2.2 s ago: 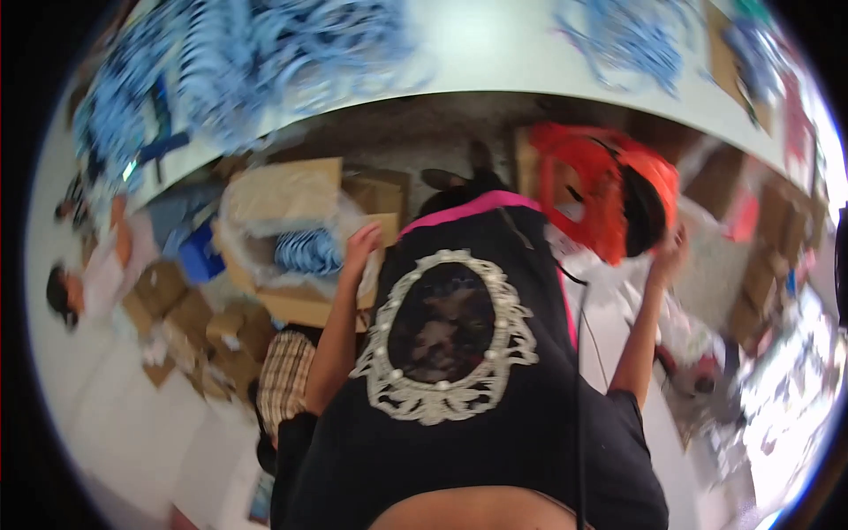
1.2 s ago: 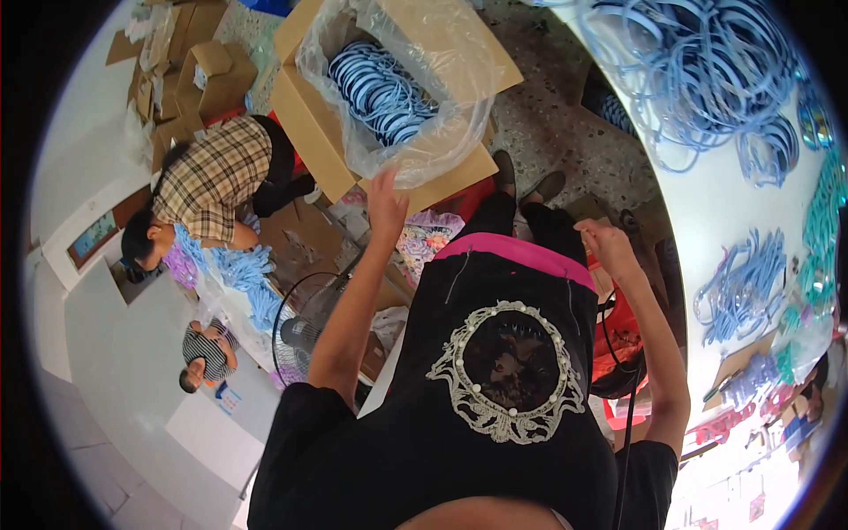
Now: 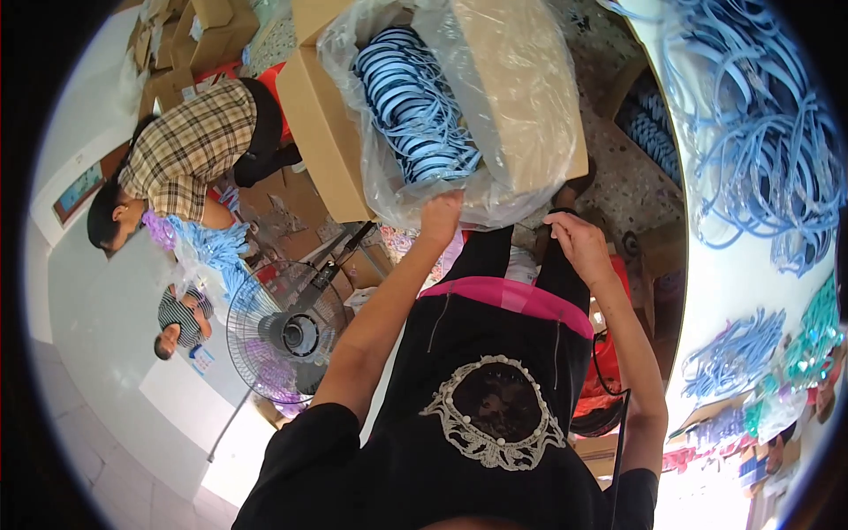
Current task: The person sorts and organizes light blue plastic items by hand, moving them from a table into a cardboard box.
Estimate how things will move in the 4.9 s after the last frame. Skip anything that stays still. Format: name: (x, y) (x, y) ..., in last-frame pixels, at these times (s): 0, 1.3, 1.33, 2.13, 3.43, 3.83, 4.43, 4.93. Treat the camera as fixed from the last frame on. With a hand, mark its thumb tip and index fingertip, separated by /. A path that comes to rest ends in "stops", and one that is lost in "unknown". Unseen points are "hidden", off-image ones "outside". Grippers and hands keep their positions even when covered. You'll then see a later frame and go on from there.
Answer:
open cardboard box: (431, 113) (407, 118) (409, 117) (426, 128) stops
clear plastic liner bag: (448, 113) (408, 112) (409, 112) (400, 114) (404, 125) stops
short stack of light blue goggles: hidden (388, 74) (388, 74) (388, 74) (402, 88) (400, 92) (448, 50) (431, 60)
left hand: (461, 208)/(459, 195) (366, 216)/(361, 198) (365, 209)/(360, 191) (336, 157)/(332, 155) (392, 97)/(415, 95) (397, 92)/(416, 94) (455, 44)/(474, 53) (467, 64)/(473, 62)
right hand: (560, 228)/(553, 220) (366, 8)/outside (366, 8)/outside outside (383, 49)/(390, 31) (387, 52)/(397, 40) (447, 13)/(465, 4) (423, 39)/(433, 24)

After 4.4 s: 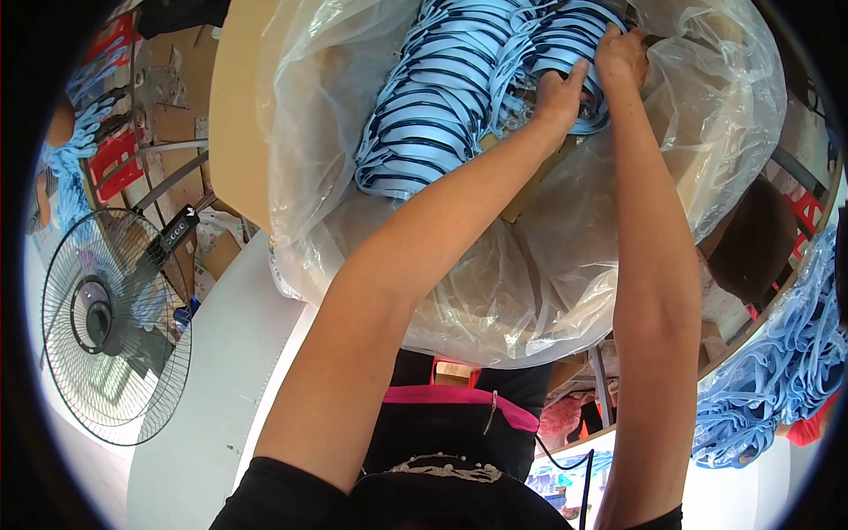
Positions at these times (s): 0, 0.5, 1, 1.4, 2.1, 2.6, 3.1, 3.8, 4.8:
open cardboard box: (501, 166) (501, 166) (501, 166) (501, 166) (501, 166) (501, 166) (529, 123) (561, 185) (498, 94)
clear plastic liner bag: (519, 179) (519, 179) (519, 179) (519, 179) (519, 179) (519, 179) (571, 163) (582, 215) (523, 100)
short stack of light blue goggles: (570, 56) (538, 45) (557, 59) (571, 57) (577, 54) (542, 45) stops
left hand: (585, 60)/(581, 84) (561, 86)/(564, 86) (534, 64)/(534, 23) (534, 63)/(542, 33) (499, 92)/(507, 57) (370, 129)/(336, 64) (382, 170)/(373, 126) (414, 132)/(438, 82) (309, 68)/(302, 13)
right hand: (611, 20)/(628, 32) (560, 13)/(582, 10) (591, 9)/(615, 9) (597, 13)/(621, 11) (570, 69)/(559, 73) (594, 86)/(619, 60) (643, 200)/(647, 194) (628, 258)/(631, 252) (637, 128)/(647, 145)

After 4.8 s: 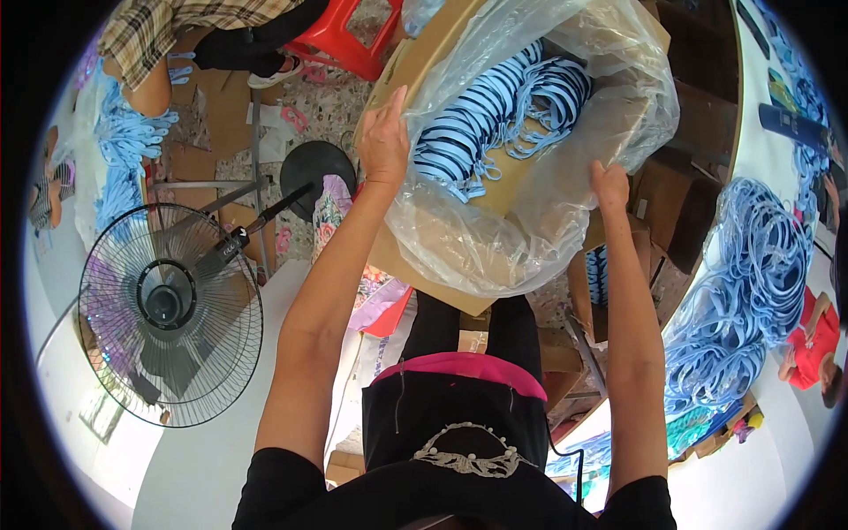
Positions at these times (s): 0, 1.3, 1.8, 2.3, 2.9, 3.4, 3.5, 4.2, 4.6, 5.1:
open cardboard box: (514, 146) (605, 151) stops
clear plastic liner bag: (527, 148) (607, 149) stops
left hand: (404, 121)/(407, 85) (672, 398)/(672, 393) (664, 415)/(662, 412) (657, 416)/(654, 413) (679, 386)/(660, 385) (684, 390)/(677, 390) (686, 384)/(680, 384) (687, 385)/(678, 385) (656, 397)/(646, 389) (707, 374)/(703, 365)
right hand: (597, 159)/(606, 170) (646, 427)/(649, 418) (675, 404)/(680, 405) (681, 399)/(681, 401) (678, 398)/(680, 398) (681, 404)/(682, 404) (682, 402)/(683, 401) (688, 397)/(690, 394) (686, 400)/(695, 405) (732, 394)/(736, 396)

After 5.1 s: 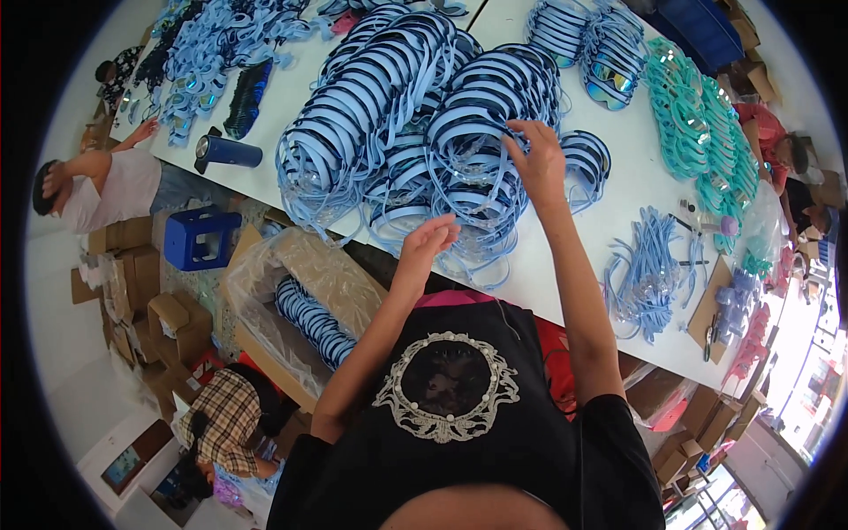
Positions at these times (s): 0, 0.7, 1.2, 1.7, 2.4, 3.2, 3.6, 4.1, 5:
thick stack of light blue goggles: (493, 103) (488, 104) (485, 105) (488, 124) (492, 109) (482, 104) (481, 105) (483, 112) (484, 94)
left hand: (444, 229)/(453, 218) (471, 170)/(479, 164) (448, 132)/(462, 134) (437, 151)/(457, 154) (472, 117)/(477, 117) (463, 116)/(468, 117) (458, 117)/(465, 119) (442, 132)/(454, 133) (468, 94)/(465, 108)
right hand: (509, 140)/(513, 126) (497, 132)/(505, 128) (478, 125)/(469, 101) (480, 168)/(489, 144) (496, 162)/(510, 137) (515, 101)/(516, 88) (506, 99)/(502, 89) (524, 108)/(520, 93) (494, 60)/(503, 51)

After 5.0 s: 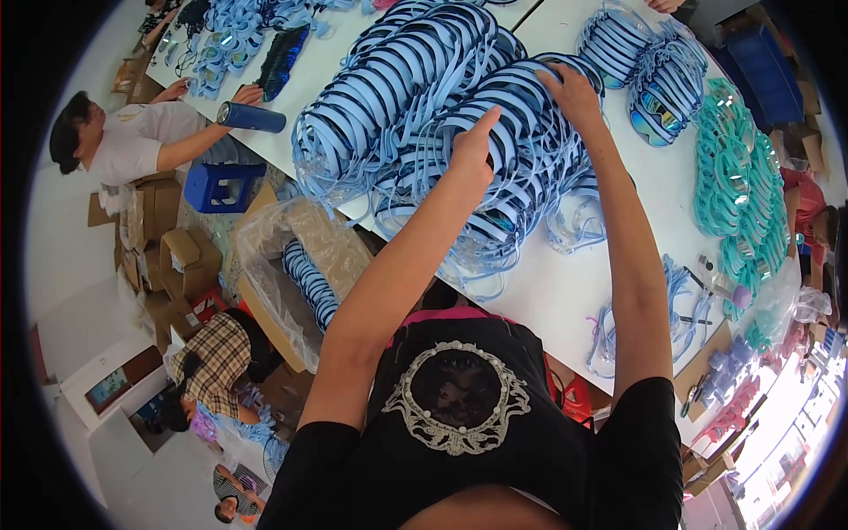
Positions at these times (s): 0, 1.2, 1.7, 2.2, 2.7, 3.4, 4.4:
thick stack of light blue goggles: (514, 109) (576, 284) (571, 228) (578, 217) stops
single pair of light blue goggles: hidden (480, 217) (480, 217) (480, 217) (489, 225) (459, 295) (551, 247)
left hand: (497, 105)/(494, 116) (582, 317)/(580, 297) (583, 239)/(567, 223) (587, 234)/(559, 223) (530, 280)/(533, 267) (444, 296)/(449, 287) (553, 233)/(556, 247)
right hand: (535, 71)/(549, 61) (630, 269)/(616, 236) (600, 204)/(594, 194) (610, 208)/(612, 193) (502, 230)/(501, 212) (487, 312)/(490, 306) (579, 263)/(588, 251)

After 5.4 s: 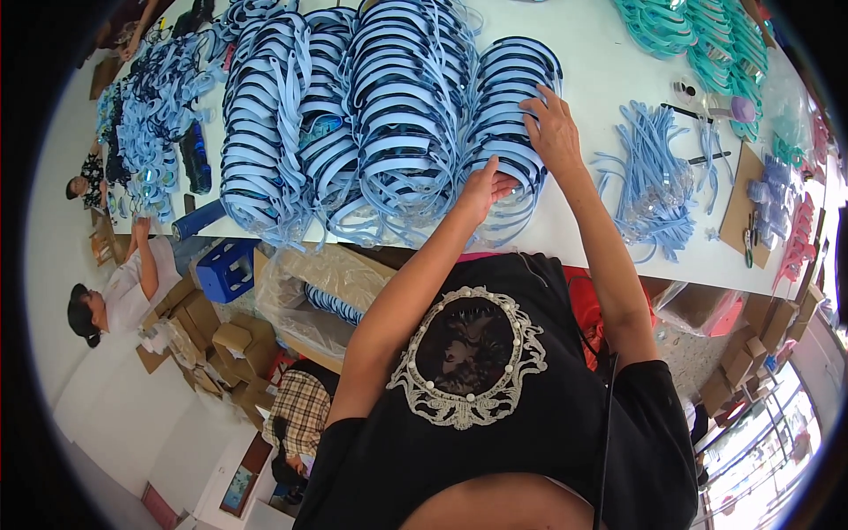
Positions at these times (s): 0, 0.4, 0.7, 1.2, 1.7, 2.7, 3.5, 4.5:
small stack of light blue goggles: (519, 66) (519, 66) (517, 67) (528, 110) (547, 183) (316, 313) (345, 272) (336, 261)
thick stack of light blue goggles: (509, 117) (509, 117) (517, 118) (521, 152) (526, 212) (334, 317) (362, 280) (357, 269)
single pair of light blue goggles: (501, 163) (506, 165) (509, 166) (515, 186) (518, 232) (354, 315) (383, 278) (378, 267)
left hand: (495, 154)/(509, 168) (498, 155)/(512, 170) (509, 155)/(514, 169) (519, 154)/(520, 170) (510, 221)/(512, 237) (336, 332)/(342, 318) (365, 281)/(378, 273) (363, 271)/(368, 271)
right hand: (530, 113)/(525, 103) (529, 82)/(530, 60) (511, 57)/(513, 30) (519, 114)/(522, 81) (563, 186)/(557, 153) (315, 323)/(306, 305) (325, 273)/(330, 263) (306, 256)/(302, 247)

